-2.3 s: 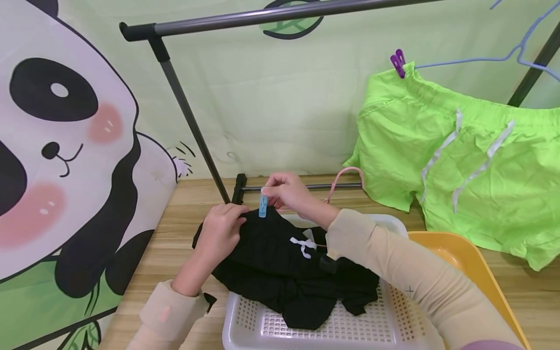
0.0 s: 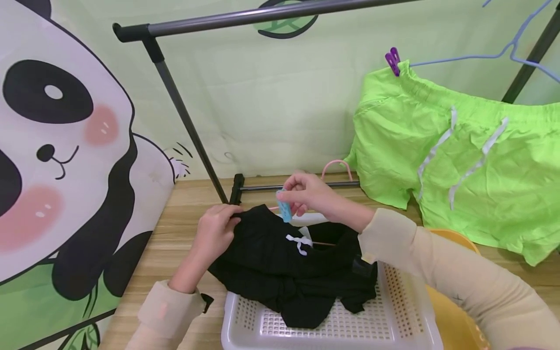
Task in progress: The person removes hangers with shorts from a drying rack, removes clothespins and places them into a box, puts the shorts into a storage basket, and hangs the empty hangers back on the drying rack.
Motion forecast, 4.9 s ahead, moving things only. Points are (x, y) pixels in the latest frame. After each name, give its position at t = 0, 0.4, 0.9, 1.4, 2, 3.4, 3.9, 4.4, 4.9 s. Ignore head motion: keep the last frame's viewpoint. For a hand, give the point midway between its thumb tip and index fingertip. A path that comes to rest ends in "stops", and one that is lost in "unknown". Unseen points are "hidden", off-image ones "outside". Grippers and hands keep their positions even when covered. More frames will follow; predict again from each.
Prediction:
light blue clothespin: (285, 210) (301, 218) (318, 223) (338, 225) (361, 228) (403, 240) (418, 245) (427, 254) (433, 262)
right hand: (279, 193) (290, 201) (305, 206) (323, 209) (344, 212) (382, 223) (395, 228) (403, 235) (410, 243)

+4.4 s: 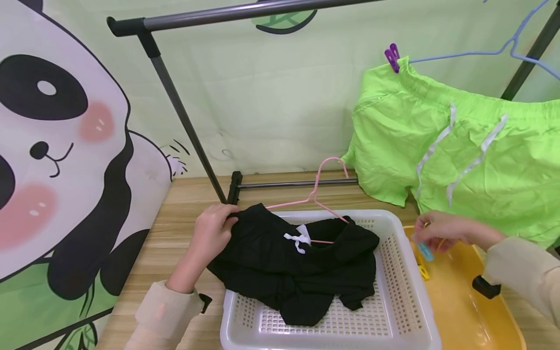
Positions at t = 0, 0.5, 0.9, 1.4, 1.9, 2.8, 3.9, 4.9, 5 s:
light blue clothespin: (425, 251) (431, 259) (434, 266) (437, 272) stops
right hand: (402, 233) (408, 240) (409, 246) (413, 253) (414, 256) (415, 246) (378, 217) (340, 214) (339, 215)

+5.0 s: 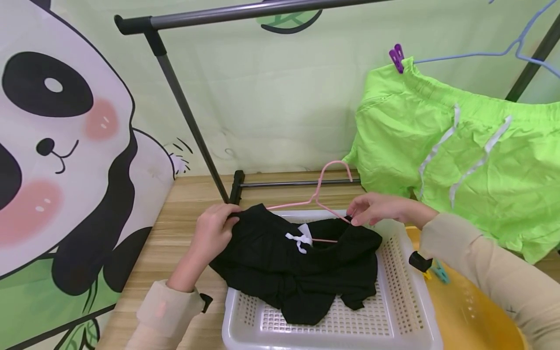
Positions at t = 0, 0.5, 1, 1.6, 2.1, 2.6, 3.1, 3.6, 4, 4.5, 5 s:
pink wire hanger: (315, 206) (312, 204) (311, 197) (319, 190) (329, 182) (326, 188) (317, 194) (313, 197) (308, 197) (294, 195) (284, 196)
black shorts with white drawstring: (296, 263) (298, 263) (304, 264) (321, 262) (332, 255) (336, 256) (334, 260) (331, 263) (329, 263) (325, 263) (318, 264)
left hand: (240, 210) (236, 210) (237, 209) (245, 204) (261, 198) (281, 196) (288, 198) (286, 200) (282, 201) (270, 201) (261, 203)
right hand: (341, 215) (340, 219) (345, 220) (361, 214) (375, 204) (373, 209) (364, 215) (359, 215) (365, 214) (376, 212) (382, 217)

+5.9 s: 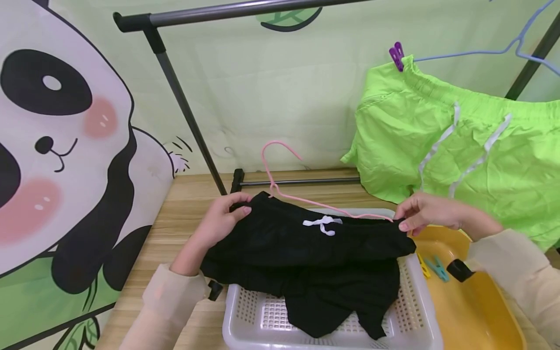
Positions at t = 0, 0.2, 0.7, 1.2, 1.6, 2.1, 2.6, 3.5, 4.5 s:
pink wire hanger: (274, 193) (272, 193) (274, 189) (289, 193) (294, 194) (300, 195) (302, 197) (302, 195) (308, 184)
left hand: (252, 203) (250, 201) (254, 200) (266, 204) (269, 204) (273, 204) (274, 205) (276, 205) (270, 216)
right hand: (385, 224) (383, 229) (375, 240) (362, 239) (355, 224) (330, 210) (306, 203) (296, 197) (297, 186)

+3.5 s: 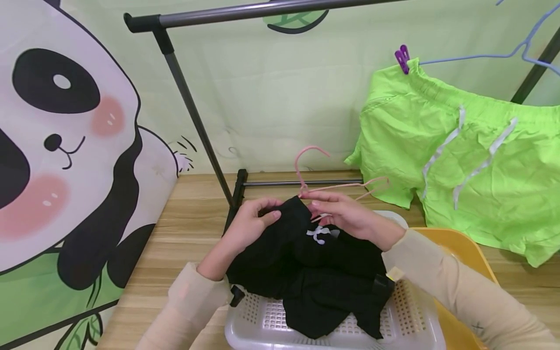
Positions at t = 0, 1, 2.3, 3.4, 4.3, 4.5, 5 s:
pink wire hanger: (306, 195) (312, 185) (307, 149) (305, 95) (290, 95) (289, 95) (294, 88)
left hand: (280, 206) (274, 216) (266, 247) stops
right hand: (300, 197) (301, 187) (294, 149) (291, 92) (282, 85) (281, 87) (289, 112)

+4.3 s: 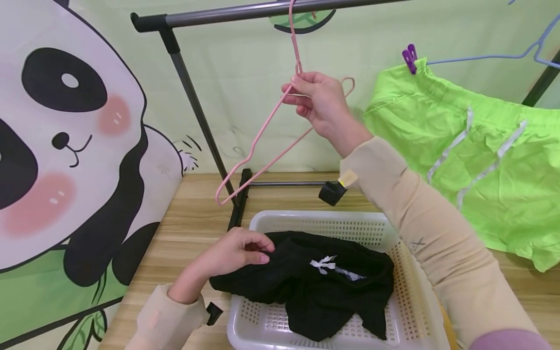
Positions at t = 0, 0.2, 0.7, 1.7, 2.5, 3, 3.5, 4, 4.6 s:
black shorts with white drawstring: (308, 279) (308, 279) (308, 278) (307, 278) (307, 276) (306, 276) (305, 273) (307, 267) (326, 256)
left hand: (269, 251) (269, 250) (269, 247) (268, 246) (265, 240) (262, 233) (259, 226) (258, 215) (285, 193)
right hand: (288, 86) (287, 88) (295, 112) (313, 200) (339, 238) (353, 251) (358, 257) (368, 241) (380, 213)

